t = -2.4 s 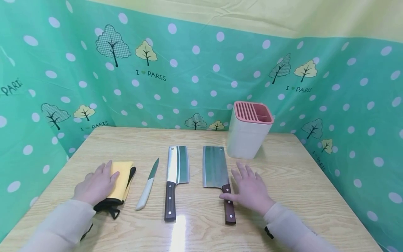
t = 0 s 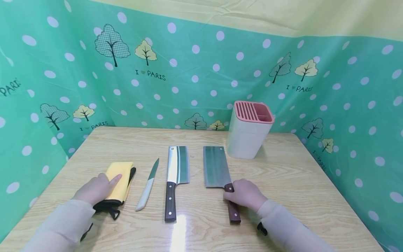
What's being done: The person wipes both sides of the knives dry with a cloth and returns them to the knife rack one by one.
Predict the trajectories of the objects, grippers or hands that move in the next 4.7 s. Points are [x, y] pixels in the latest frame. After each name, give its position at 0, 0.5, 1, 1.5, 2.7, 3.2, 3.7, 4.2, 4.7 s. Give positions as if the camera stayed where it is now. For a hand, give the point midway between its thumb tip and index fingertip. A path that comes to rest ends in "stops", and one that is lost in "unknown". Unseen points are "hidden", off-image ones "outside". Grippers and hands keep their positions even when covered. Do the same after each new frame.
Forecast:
yellow cloth with black trim: [117, 183] [117, 184] [117, 183] [118, 182] [124, 177] [127, 174] [131, 170] [134, 169] [144, 166]
cleaver with reddish-brown handle: [220, 178] [222, 176] [224, 173] [226, 170] [226, 170] [226, 170] [223, 171] [220, 172] [215, 170]
left hand: [105, 178] [108, 181] [107, 179] [107, 176] [113, 169] [119, 168] [122, 163] [126, 162] [139, 159]
right hand: [228, 199] [233, 194] [236, 189] [234, 185] [233, 187] [233, 186] [230, 185] [227, 186] [223, 185]

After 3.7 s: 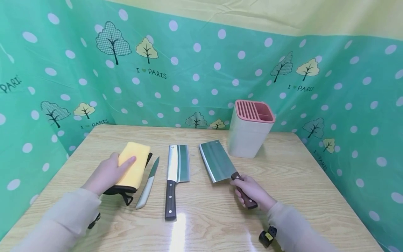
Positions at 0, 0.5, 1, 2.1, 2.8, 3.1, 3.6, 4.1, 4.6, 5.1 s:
yellow cloth with black trim: [131, 168] [134, 167] [145, 164] [162, 164] [173, 165] [179, 165] [187, 169] [191, 172] [193, 175] [193, 175]
cleaver with reddish-brown handle: [224, 170] [220, 171] [216, 169] [205, 171] [200, 173] [199, 174] [201, 179] [203, 180] [198, 175] [198, 175]
left hand: [123, 161] [127, 160] [139, 158] [158, 159] [171, 159] [177, 160] [184, 163] [188, 166] [190, 169] [189, 169]
right hand: [231, 185] [228, 185] [223, 184] [213, 187] [208, 190] [207, 190] stops

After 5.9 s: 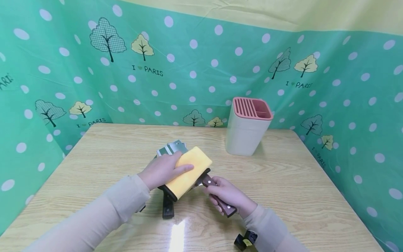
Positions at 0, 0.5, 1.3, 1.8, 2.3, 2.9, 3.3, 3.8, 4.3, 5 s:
yellow cloth with black trim: [188, 172] [184, 170] [180, 169] [180, 169] [179, 168] [176, 167] [174, 166] [172, 166] [170, 164] [166, 162]
left hand: [184, 168] [182, 165] [178, 162] [177, 161] [176, 162] [172, 161] [171, 161] [169, 159] [166, 157] [162, 157]

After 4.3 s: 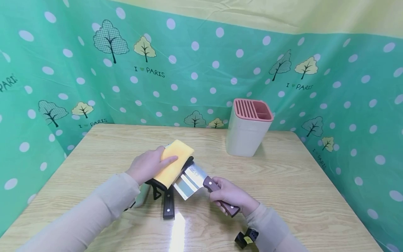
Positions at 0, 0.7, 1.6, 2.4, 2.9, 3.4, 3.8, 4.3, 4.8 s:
yellow cloth with black trim: [171, 165] [167, 162] [162, 158] [157, 156] [155, 155] [154, 154] [154, 154] [156, 155] [159, 156]
left hand: [168, 157] [163, 157] [158, 152] [152, 149] [149, 148] [147, 146] [147, 148] [150, 148] [153, 147]

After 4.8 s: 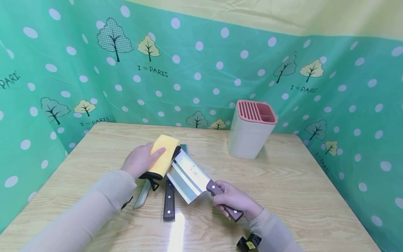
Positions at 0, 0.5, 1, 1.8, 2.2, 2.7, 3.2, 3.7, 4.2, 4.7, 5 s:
yellow cloth with black trim: [161, 157] [163, 158] [164, 158] [167, 160] [169, 161] [171, 163] [174, 164] [176, 166] [178, 168] [181, 170] [182, 171]
left hand: [155, 147] [157, 148] [159, 148] [162, 150] [164, 151] [166, 153] [169, 154] [171, 156] [173, 163] [176, 166] [178, 167]

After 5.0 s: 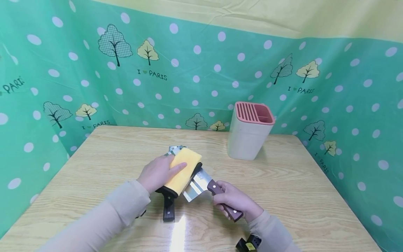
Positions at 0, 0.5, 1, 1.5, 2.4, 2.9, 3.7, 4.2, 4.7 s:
yellow cloth with black trim: [181, 172] [183, 173] [185, 174] [186, 174] [190, 175] [192, 177] stops
left hand: [177, 167] [179, 168] [181, 169] [183, 167] [186, 170] [188, 171] stops

